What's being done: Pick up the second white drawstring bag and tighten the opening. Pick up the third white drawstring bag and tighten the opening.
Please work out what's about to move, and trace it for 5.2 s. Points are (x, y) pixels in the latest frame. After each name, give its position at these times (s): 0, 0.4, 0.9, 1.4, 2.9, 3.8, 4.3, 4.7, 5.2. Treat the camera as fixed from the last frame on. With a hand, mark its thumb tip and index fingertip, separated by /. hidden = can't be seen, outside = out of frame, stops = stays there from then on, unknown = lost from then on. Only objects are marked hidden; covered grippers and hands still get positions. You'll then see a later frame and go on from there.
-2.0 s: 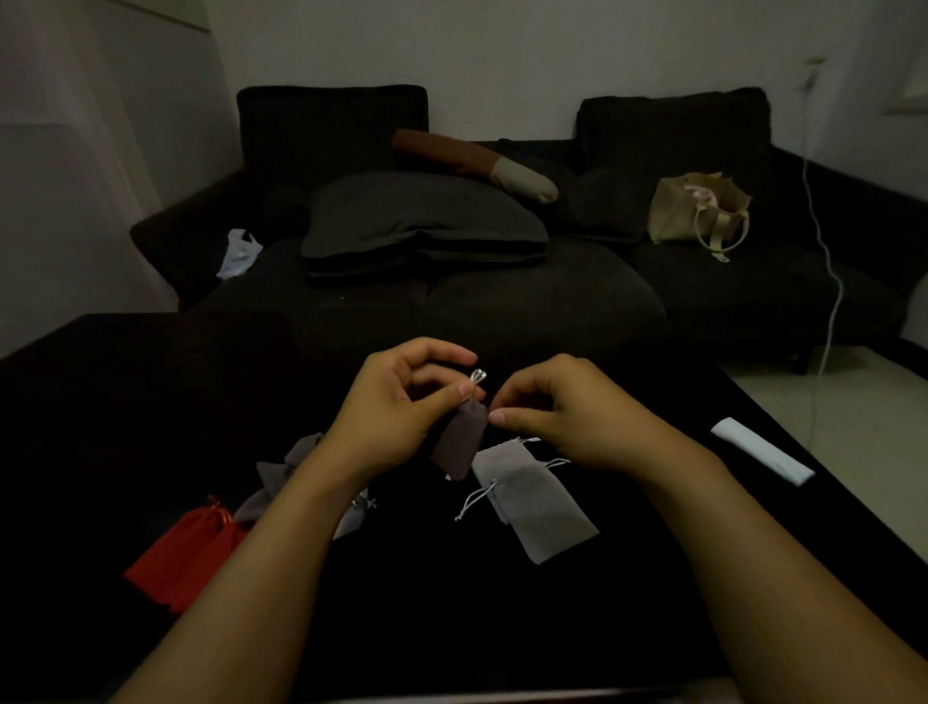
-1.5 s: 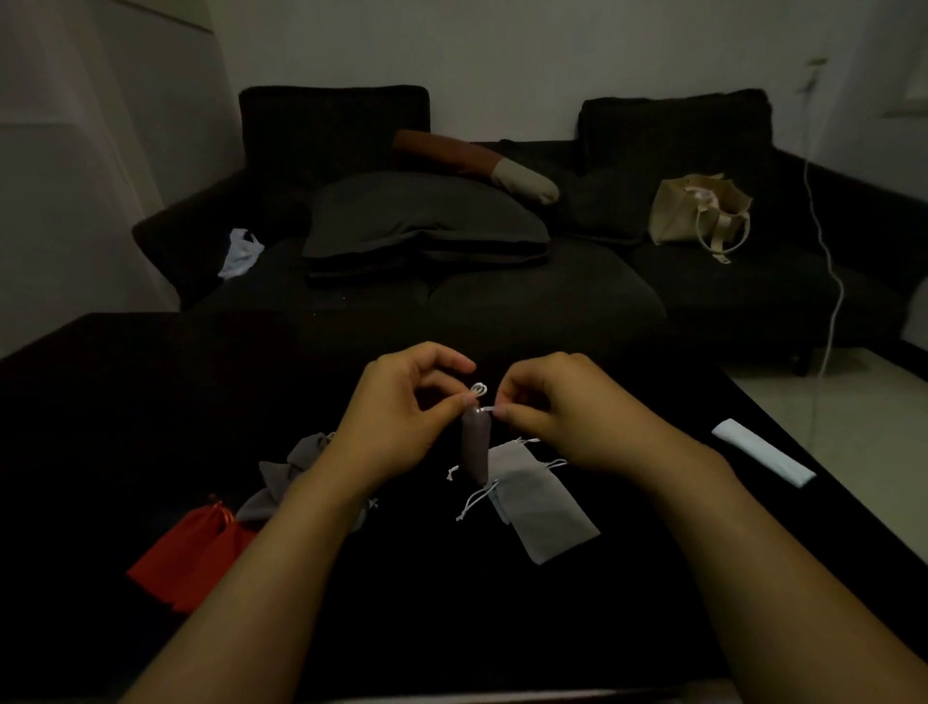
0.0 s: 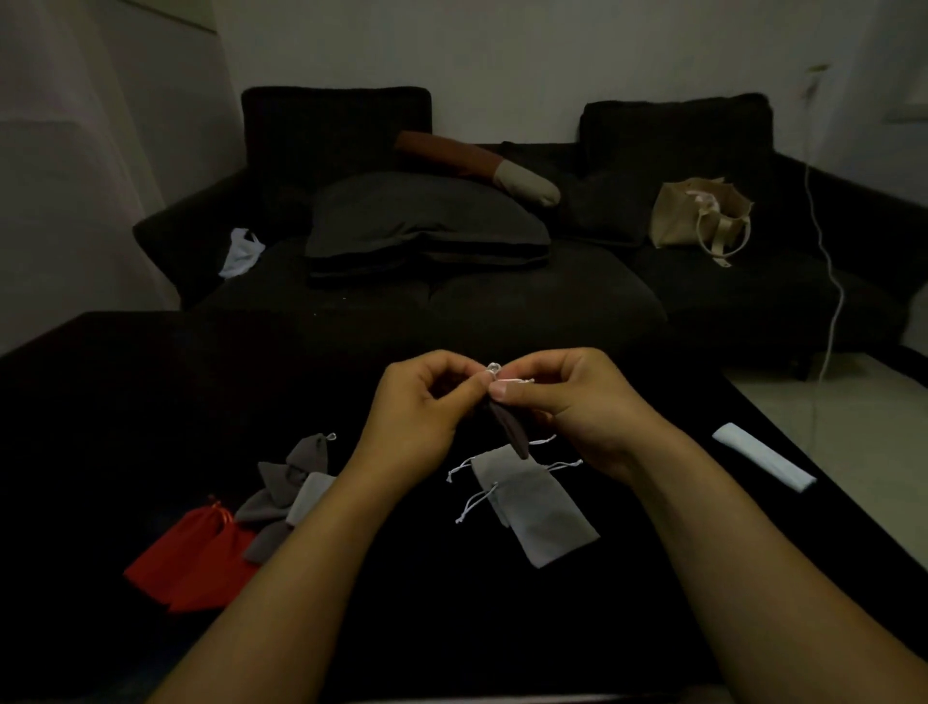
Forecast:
dark gray drawstring pouch: (509, 425) (499, 410) (501, 427) (498, 410) (491, 402) (357, 492) hidden hidden hidden
whitish-gray drawstring pouch: (547, 515) (547, 515) (547, 515) (547, 515) (547, 515) (546, 516) (489, 453) (485, 402) (505, 353)
left hand: (489, 377)/(497, 378) (490, 380)/(513, 387) (494, 385)/(507, 391) (487, 367)/(490, 358) (469, 360)/(475, 363) (372, 475)/(349, 456) (494, 424)/(495, 421) (457, 362)/(480, 376) (424, 318)/(427, 347)
right hand: (494, 391)/(488, 382) (498, 393)/(493, 379) (498, 401)/(491, 392) (497, 386)/(491, 376) (504, 352)/(498, 369) (514, 484)/(501, 453) (493, 412)/(491, 407) (533, 358)/(527, 379) (568, 308)/(562, 321)

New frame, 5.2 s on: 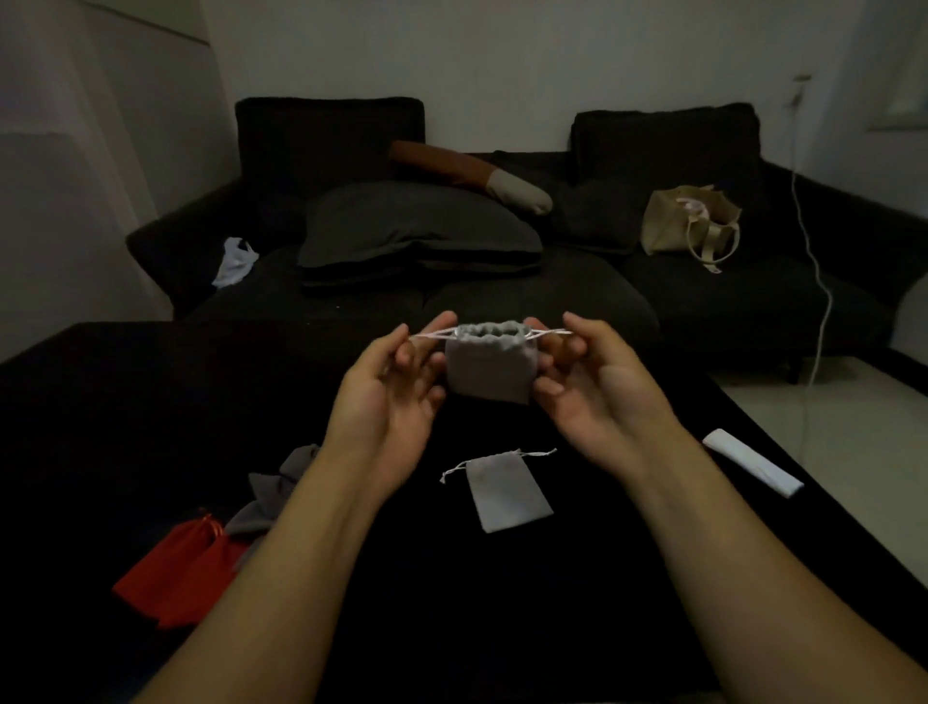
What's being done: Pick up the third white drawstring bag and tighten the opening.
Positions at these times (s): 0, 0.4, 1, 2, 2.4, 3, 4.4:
whitish-gray drawstring pouch: (492, 364) (492, 369) (479, 378) (470, 486) (507, 482) (458, 459) (491, 439)
left hand: (412, 329)/(415, 359) (404, 314)/(418, 328) (396, 305)/(424, 311) (487, 376)/(503, 392) (483, 379)/(501, 391) (486, 401)/(491, 382) (465, 373)/(471, 366)
right hand: (555, 319)/(549, 331) (560, 317)/(580, 344) (549, 299)/(552, 334) (491, 362)/(477, 359) (513, 371)/(497, 360) (487, 428)/(480, 423) (532, 331)/(554, 362)

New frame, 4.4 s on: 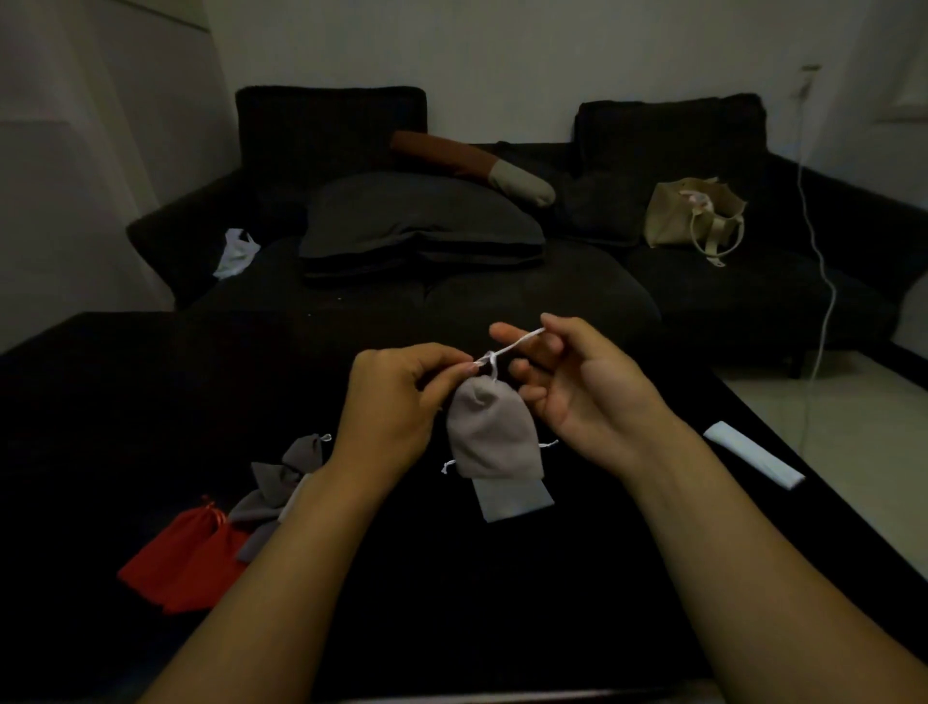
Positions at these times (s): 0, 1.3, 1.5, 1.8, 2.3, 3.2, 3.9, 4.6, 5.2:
whitish-gray drawstring pouch: (493, 428) (499, 443) (463, 431) (458, 435) (464, 437) (438, 492) (478, 456) (500, 444) (491, 442)
left hand: (468, 362)/(473, 356) (483, 350)/(478, 400) (472, 350)/(482, 395) (464, 346)/(486, 371) (461, 368)/(480, 367) (479, 415)/(489, 429) (470, 387)/(472, 363) (484, 385)/(493, 354) (484, 377)/(479, 347)
right hand: (535, 321)/(557, 352) (484, 360)/(489, 365) (480, 380)/(498, 409) (498, 384)/(496, 410) (494, 373)/(482, 384) (484, 416)/(483, 411) (516, 401)/(509, 400) (489, 377)/(490, 379) (485, 385)/(485, 383)

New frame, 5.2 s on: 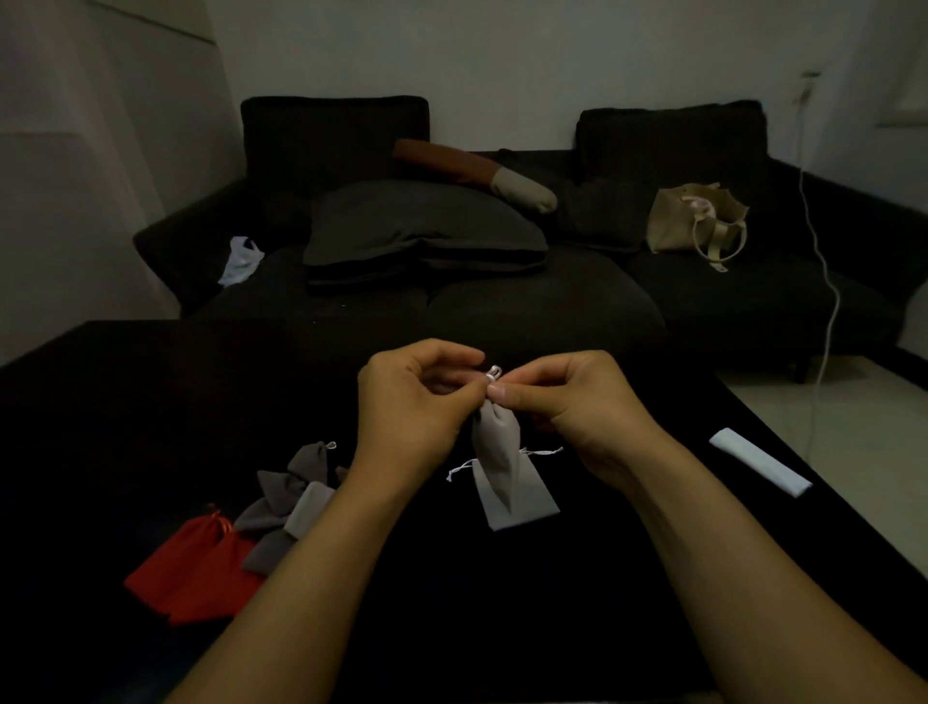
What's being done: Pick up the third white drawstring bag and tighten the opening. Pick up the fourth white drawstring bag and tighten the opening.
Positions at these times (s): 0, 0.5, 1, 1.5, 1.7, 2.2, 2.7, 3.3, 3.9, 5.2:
whitish-gray drawstring pouch: (497, 450) (500, 448) (503, 459) (514, 471) (516, 468) (524, 432) (499, 408) (464, 425) (376, 515) (396, 516)
whitish-gray drawstring pouch: (518, 496) (518, 496) (518, 496) (518, 496) (518, 496) (518, 496) (518, 496) (518, 496) (499, 491) (488, 420)
left hand: (490, 385)/(484, 356) (477, 382)/(480, 364) (492, 393)/(503, 373) (498, 414)/(508, 397) (501, 412)/(509, 394) (487, 389)/(488, 389) (472, 375)/(474, 382) (446, 379)/(456, 374) (390, 477)/(372, 461) (422, 339)/(461, 348)
right hand: (490, 394)/(490, 391) (497, 381)/(478, 401) (497, 364)/(491, 396) (497, 387)/(497, 413) (497, 383)/(497, 409) (505, 367)/(494, 391) (516, 357)/(508, 379) (498, 366)/(491, 387) (513, 473)/(497, 438) (523, 375)/(513, 393)

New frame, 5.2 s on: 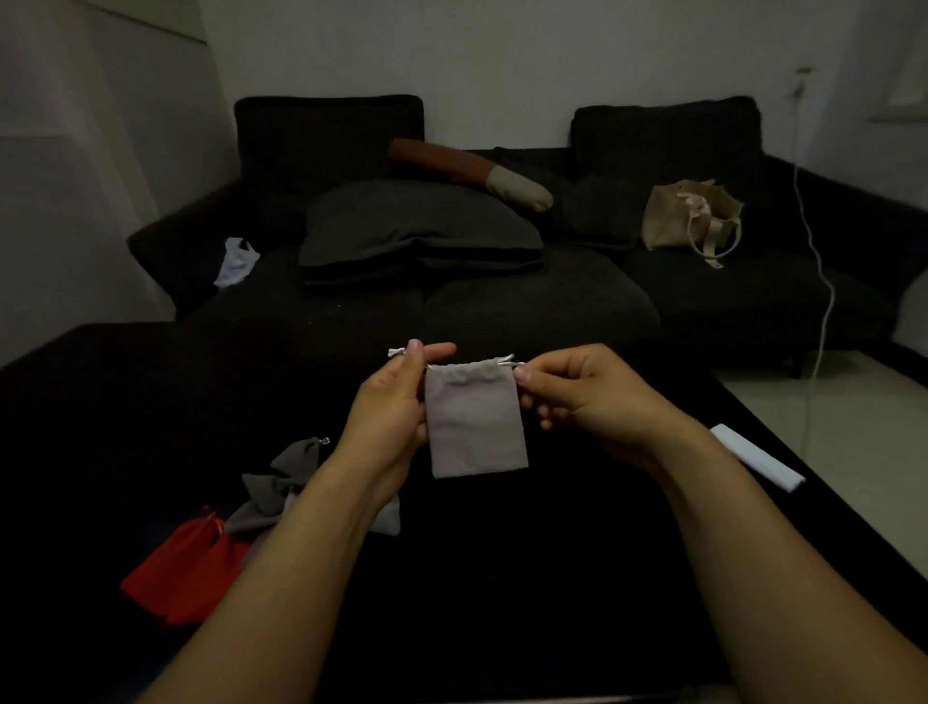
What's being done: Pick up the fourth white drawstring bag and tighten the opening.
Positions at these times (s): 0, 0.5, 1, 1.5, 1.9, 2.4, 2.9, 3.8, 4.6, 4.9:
whitish-gray drawstring pouch: (476, 420) (461, 396) (474, 405) (492, 415) (473, 459) (483, 454) (474, 454) (468, 493) (461, 496) (459, 504)
left hand: (415, 339)/(454, 347) (342, 325)/(358, 354) (367, 319)/(395, 355) (398, 325)/(426, 337) (403, 327)/(420, 362) (424, 322)/(439, 362) (451, 344)/(471, 346) (466, 345)/(487, 381) (484, 369)/(503, 378) (509, 389)/(517, 391)
right hand: (516, 373)/(506, 392) (546, 314)/(565, 345) (553, 311)/(560, 347) (532, 346)/(526, 310) (514, 356)/(499, 328) (503, 355)/(487, 339) (507, 351)/(498, 352) (505, 350)/(488, 344) (494, 357)/(486, 350) (491, 364)/(484, 358)

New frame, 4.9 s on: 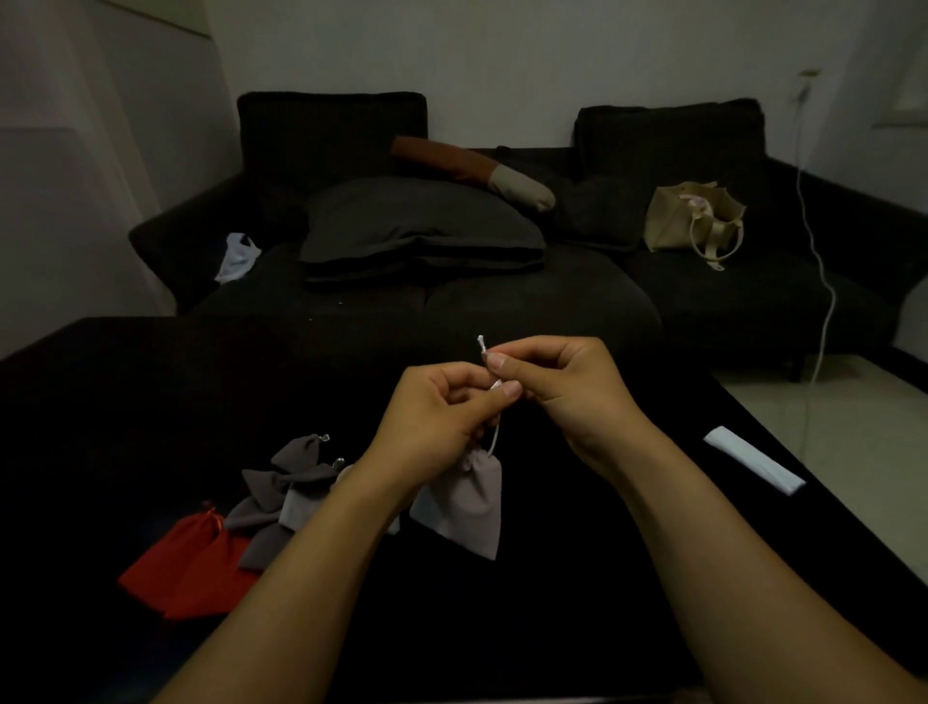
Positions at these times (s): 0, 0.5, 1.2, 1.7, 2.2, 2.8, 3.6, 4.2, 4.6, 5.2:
whitish-gray drawstring pouch: (463, 502) (501, 495) (508, 468) (504, 470) (501, 454) (478, 372) (489, 488) (472, 440) (459, 463) (472, 472)
left hand: (511, 388)/(519, 391) (486, 368)/(508, 381) (469, 358)/(485, 352) (472, 362)/(477, 350) (453, 341)/(474, 341) (432, 325)/(452, 341) (476, 428)/(470, 450) (452, 389)/(464, 402) (463, 397)/(480, 399) (474, 402)/(494, 408)
right hand: (494, 363)/(486, 357) (504, 359)/(505, 322) (482, 391)/(475, 384) (480, 383)/(485, 355) (504, 348)/(492, 368) (548, 329)/(559, 344) (474, 438)/(495, 464) (488, 412)/(491, 428) (481, 407)/(474, 424) (473, 405)/(477, 397)

